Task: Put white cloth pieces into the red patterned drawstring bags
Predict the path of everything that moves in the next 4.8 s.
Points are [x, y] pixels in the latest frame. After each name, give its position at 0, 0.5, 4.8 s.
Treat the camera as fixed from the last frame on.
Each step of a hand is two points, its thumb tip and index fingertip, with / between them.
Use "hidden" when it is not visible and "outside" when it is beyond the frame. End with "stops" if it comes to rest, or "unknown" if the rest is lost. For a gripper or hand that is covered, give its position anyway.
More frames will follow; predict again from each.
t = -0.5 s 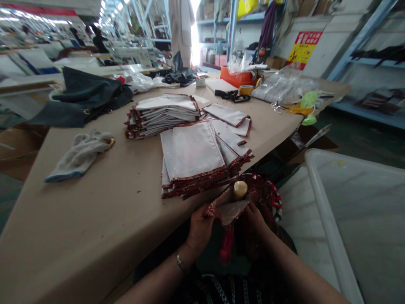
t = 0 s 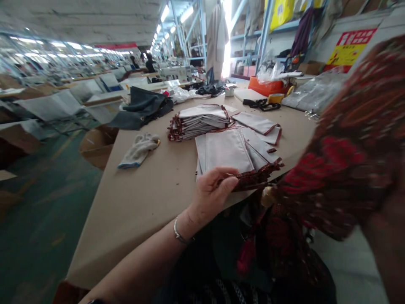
red patterned bag with white lining: [227, 152] [227, 152] [289, 234]
left hand: [237, 180]/[239, 175] [211, 179]/[217, 177] [215, 178]/[214, 180]

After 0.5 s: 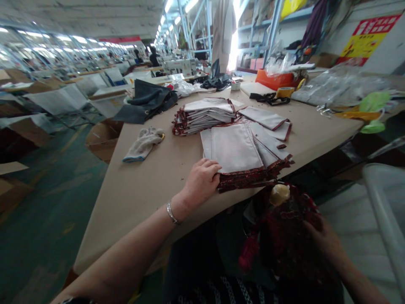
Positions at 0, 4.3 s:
red patterned bag with white lining: [235, 149] [297, 234]

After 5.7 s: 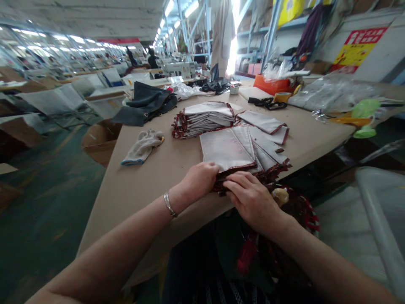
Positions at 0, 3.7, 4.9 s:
red patterned bag with white lining: [227, 152] [344, 212] hidden
red patterned bag with white lining: hidden [228, 150] [235, 170]
left hand: [213, 174]/[213, 179] [204, 162]/[207, 157] [211, 197]/[212, 200]
right hand: [228, 192]/[222, 188] [340, 205]/[335, 207] [264, 192]/[256, 185]

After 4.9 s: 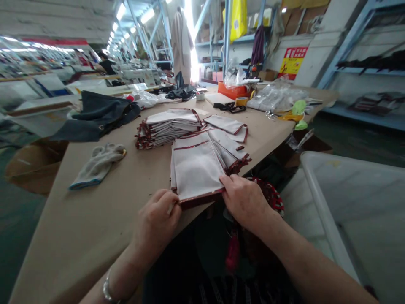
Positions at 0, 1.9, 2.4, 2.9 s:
red patterned bag with white lining: [199, 173] [242, 201] [249, 183] [264, 222]
left hand: [177, 204]/[179, 206] [238, 206]/[232, 191] [232, 180]/[243, 176] [188, 187]/[193, 184]

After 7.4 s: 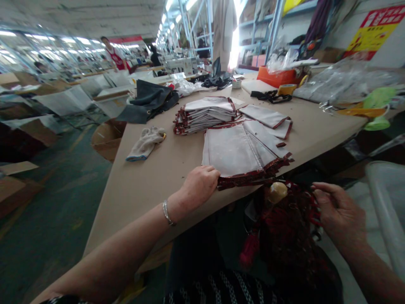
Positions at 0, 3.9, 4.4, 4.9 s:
red patterned bag with white lining: [233, 151] [262, 200] [278, 215] [292, 228]
left hand: [216, 178]/[218, 184] [244, 197]/[243, 201] [240, 178]/[246, 173] [204, 178]/[211, 173]
right hand: [315, 193]/[311, 186] [274, 208]/[273, 207] unknown

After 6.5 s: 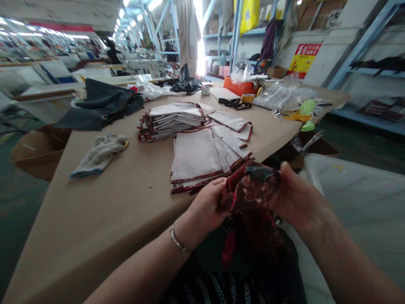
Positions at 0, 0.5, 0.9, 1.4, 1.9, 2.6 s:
red patterned bag with white lining: [252, 187] [238, 209] [243, 186] [241, 185] hidden hidden
left hand: [238, 187]/[231, 192] [227, 199]/[229, 208] [233, 193]/[232, 187] [231, 202]/[236, 202] [174, 185]/[182, 179] [179, 170]/[181, 173]

